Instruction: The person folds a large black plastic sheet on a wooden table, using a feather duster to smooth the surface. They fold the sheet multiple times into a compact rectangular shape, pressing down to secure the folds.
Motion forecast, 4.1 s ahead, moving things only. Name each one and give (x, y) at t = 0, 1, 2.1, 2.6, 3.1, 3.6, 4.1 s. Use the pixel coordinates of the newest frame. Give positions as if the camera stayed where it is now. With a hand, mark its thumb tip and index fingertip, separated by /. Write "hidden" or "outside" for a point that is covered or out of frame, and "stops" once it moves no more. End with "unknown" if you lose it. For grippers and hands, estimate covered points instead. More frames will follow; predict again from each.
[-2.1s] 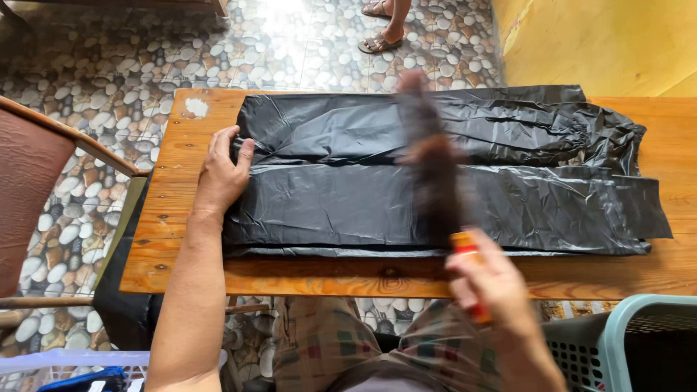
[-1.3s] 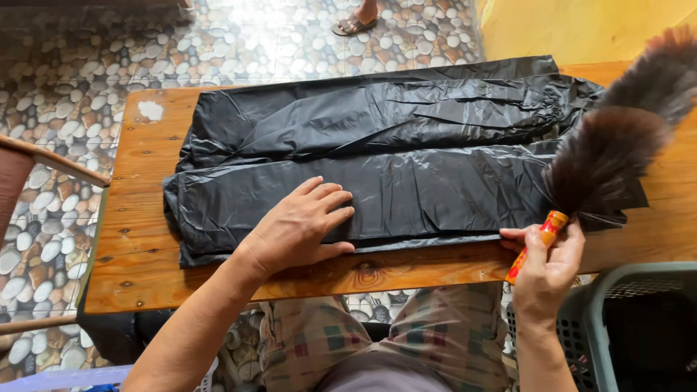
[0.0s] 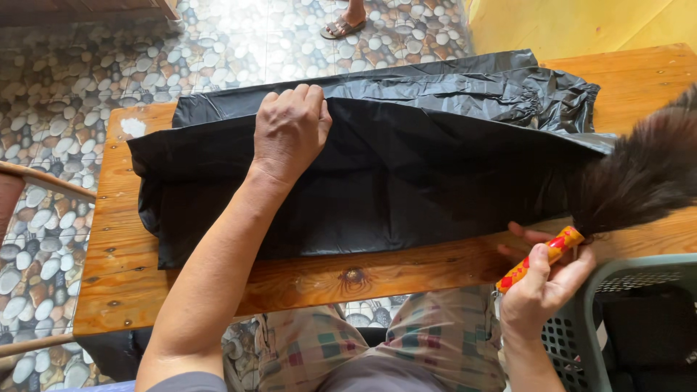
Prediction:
black plastic sheet: (370, 163) (371, 161) (360, 159) (378, 153) (371, 146) (383, 140) (376, 137)
feather duster with orange handle: (632, 180) (369, 283) (637, 194) (320, 220) (405, 193) (415, 188) (500, 186)
left hand: (320, 102)/(314, 112) (325, 106)/(321, 109) (294, 243)/(282, 213) (203, 179)/(199, 172) (304, 158)/(311, 126) (320, 129)/(333, 124) (336, 151)/(342, 128)
right hand: (540, 250)/(574, 228) (472, 303)/(463, 275) (527, 157)/(536, 167) (399, 228)/(417, 213) (476, 220)/(488, 211) (486, 211)/(494, 194) (579, 206)/(584, 185)

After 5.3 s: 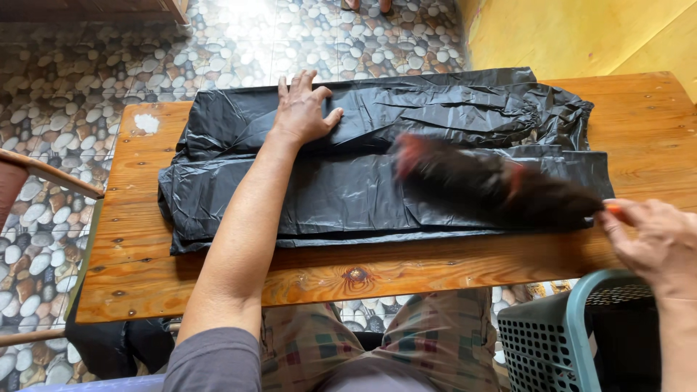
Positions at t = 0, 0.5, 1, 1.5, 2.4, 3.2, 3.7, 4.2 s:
black plastic sheet: (381, 155) (378, 157) (375, 155) (367, 157) (383, 156) (386, 143) (379, 154) (386, 161)
feather duster with orange handle: (523, 194) (586, 164) (626, 143) (609, 131) (463, 220) (690, 170) (566, 193) (343, 195)
left hand: (343, 112)/(331, 96) (342, 109)/(332, 95) (338, 92)/(333, 95) (343, 222)/(337, 206) (376, 144)/(365, 118) (425, 185)/(419, 188) (369, 218)/(353, 168) (268, 235)/(236, 194)
right hand: (599, 219)/(611, 205) (622, 218)/(641, 237) (648, 224)/(656, 227) (609, 238)/(605, 226) (517, 301)/(527, 264) (652, 280)/(652, 257) (531, 286)/(551, 258) (382, 278)/(384, 234)

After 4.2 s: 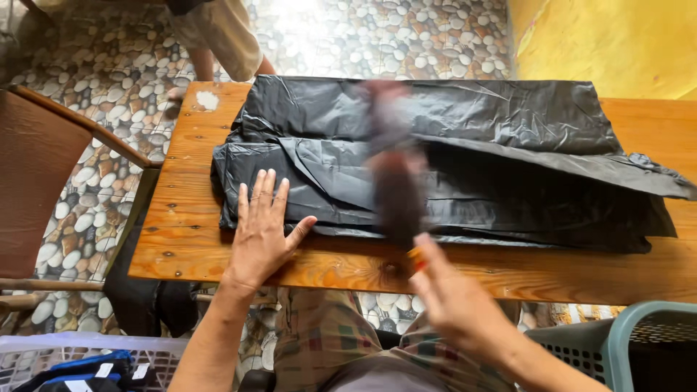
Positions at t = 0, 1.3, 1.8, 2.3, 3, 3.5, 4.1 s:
black plastic sheet: (436, 163) (422, 161) (430, 157) (431, 162) (426, 168) (449, 154) (436, 166)
feather duster with orange handle: (396, 191) outside outside outside hidden hidden hidden
left hand: (311, 222)/(285, 178) (319, 228)/(289, 185) (299, 236)/(307, 194) (301, 227)/(314, 203) (298, 209)/(300, 202) (324, 112)/(303, 107) (373, 124)/(369, 100)
right hand: (421, 278)/(425, 235) outside (683, 221)/outside (555, 251)/(540, 201) (624, 237)/(595, 212) (596, 135)/(601, 122) (457, 140)/(464, 103)

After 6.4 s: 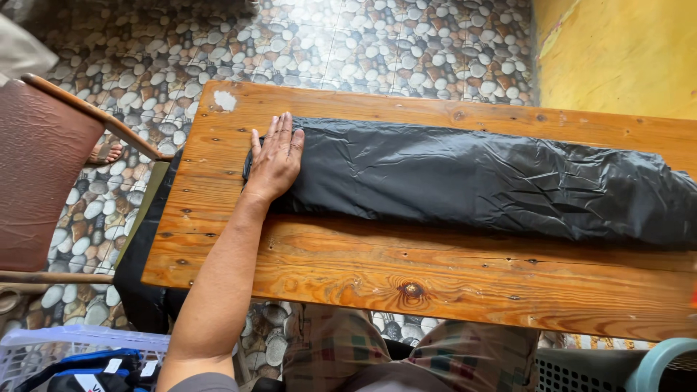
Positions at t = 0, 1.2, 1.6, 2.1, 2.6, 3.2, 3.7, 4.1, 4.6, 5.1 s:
black plastic sheet: (474, 180) (471, 179) (476, 182) (470, 179) (461, 179) stops
feather duster with orange handle: (694, 292) (654, 214) (394, 231) hidden hidden hidden hidden hidden hidden hidden
left hand: (302, 132)/(291, 116) (297, 134)/(284, 114) (293, 132)/(282, 114) (291, 126)/(283, 114) (297, 135)/(284, 115) (304, 142)/(292, 121) (289, 146)/(258, 127) (257, 180)/(227, 177) (264, 169)/(253, 178) (280, 164)/(257, 156)
right hand: (618, 231)/(638, 208) (637, 280)/(652, 255) (456, 319)/(446, 272) unknown

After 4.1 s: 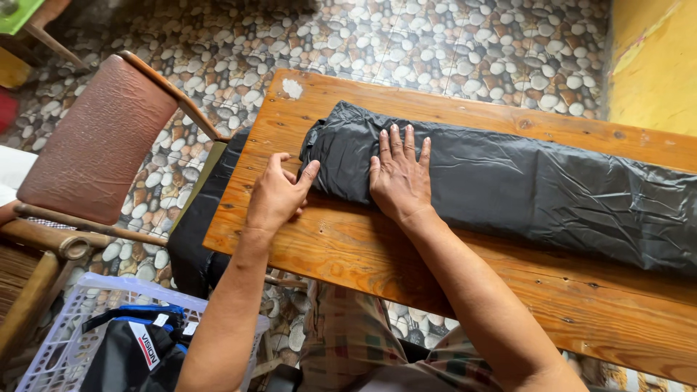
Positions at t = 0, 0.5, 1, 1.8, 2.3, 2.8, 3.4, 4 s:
black plastic sheet: (523, 191) (525, 188) (526, 190) (531, 189) (532, 190) (531, 192) (554, 196) (556, 194)
left hand: (318, 164)/(288, 159) (329, 153)/(315, 162) (345, 150)/(322, 140) (372, 170)/(350, 146) (356, 173)/(349, 150) (370, 183)/(356, 130) (381, 191)/(399, 153) (372, 197)/(388, 157)
right hand: (372, 159)/(384, 133) (373, 159)/(383, 133) (368, 157)/(380, 131) (371, 161)/(378, 132) (377, 151)/(384, 123) (378, 155)/(386, 137) (404, 142)/(424, 111) (406, 139)/(427, 112)

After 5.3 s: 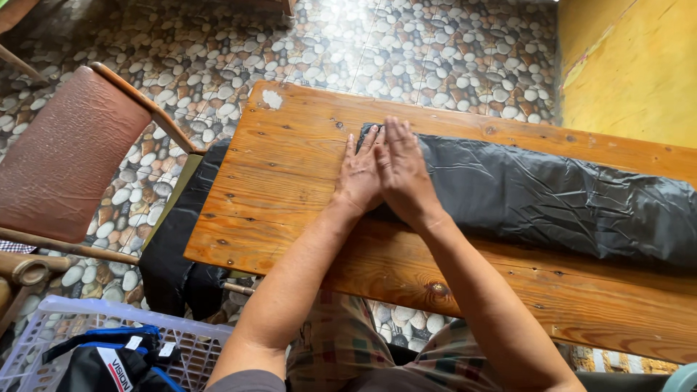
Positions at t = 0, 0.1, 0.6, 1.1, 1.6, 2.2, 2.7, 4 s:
black plastic sheet: (528, 196) (530, 196) (531, 197) (532, 198) (532, 194) (535, 198) (532, 199) (557, 203)
left hand: (397, 170)/(396, 140) (390, 171)/(395, 141) (366, 135)/(358, 130) (375, 140)/(356, 145) (374, 140)/(356, 143) (382, 176)/(362, 164) (389, 179)/(363, 152) (417, 203)/(401, 149)
right hand: (374, 150)/(385, 121) (366, 157)/(379, 130) (380, 159)/(390, 138) (380, 164)/(390, 139) (375, 168)/(390, 146) (385, 162)/(395, 139) (407, 149)/(402, 128) (415, 174)/(412, 154)

